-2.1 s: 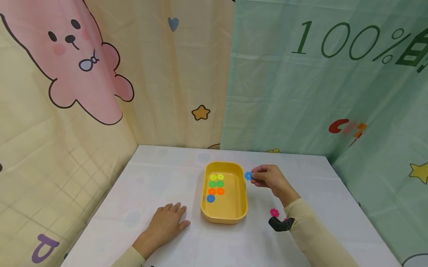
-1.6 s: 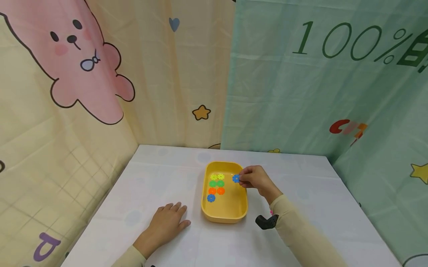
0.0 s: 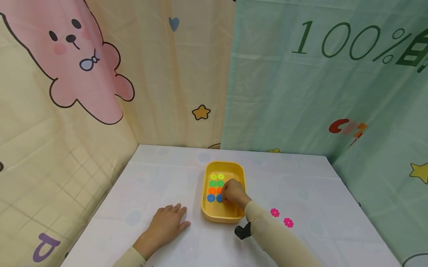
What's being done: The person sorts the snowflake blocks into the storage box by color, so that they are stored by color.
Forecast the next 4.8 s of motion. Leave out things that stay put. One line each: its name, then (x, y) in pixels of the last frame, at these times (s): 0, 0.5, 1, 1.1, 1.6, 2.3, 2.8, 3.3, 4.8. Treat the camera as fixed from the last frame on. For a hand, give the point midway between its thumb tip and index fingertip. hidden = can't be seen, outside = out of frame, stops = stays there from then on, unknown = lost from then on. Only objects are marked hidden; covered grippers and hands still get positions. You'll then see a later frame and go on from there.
pink snowflake block: (275, 213) (275, 213) (275, 213) (275, 213) (275, 213) (275, 213) (276, 211) (274, 215) (239, 182)
right hand: (222, 198) (222, 191) (246, 179) (253, 179) (275, 186) (270, 209) (276, 215) (273, 213) (239, 181)

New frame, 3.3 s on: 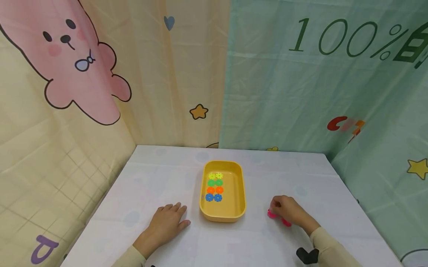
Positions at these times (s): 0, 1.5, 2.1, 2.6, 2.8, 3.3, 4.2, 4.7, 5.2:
pink snowflake block: (272, 214) (237, 182) (218, 186) (212, 200) (213, 205) stops
right hand: (271, 212) (237, 181) (218, 185) (212, 200) (213, 204) (211, 205) (224, 191) (251, 189) (274, 199)

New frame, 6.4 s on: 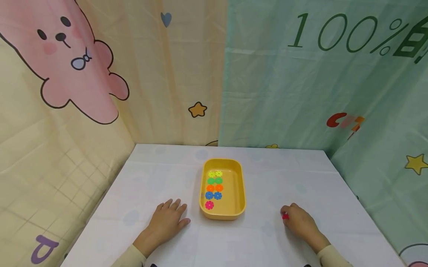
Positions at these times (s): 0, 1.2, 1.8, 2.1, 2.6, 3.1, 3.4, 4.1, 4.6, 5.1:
pink snowflake block: (286, 217) (269, 211) (256, 191) (250, 182) (240, 178) (231, 178) (225, 179) (223, 185) (220, 200) (218, 204)
right hand: (283, 220) (263, 205) (256, 187) (251, 180) (241, 175) (231, 176) (226, 177) (223, 184) (221, 200) (219, 203)

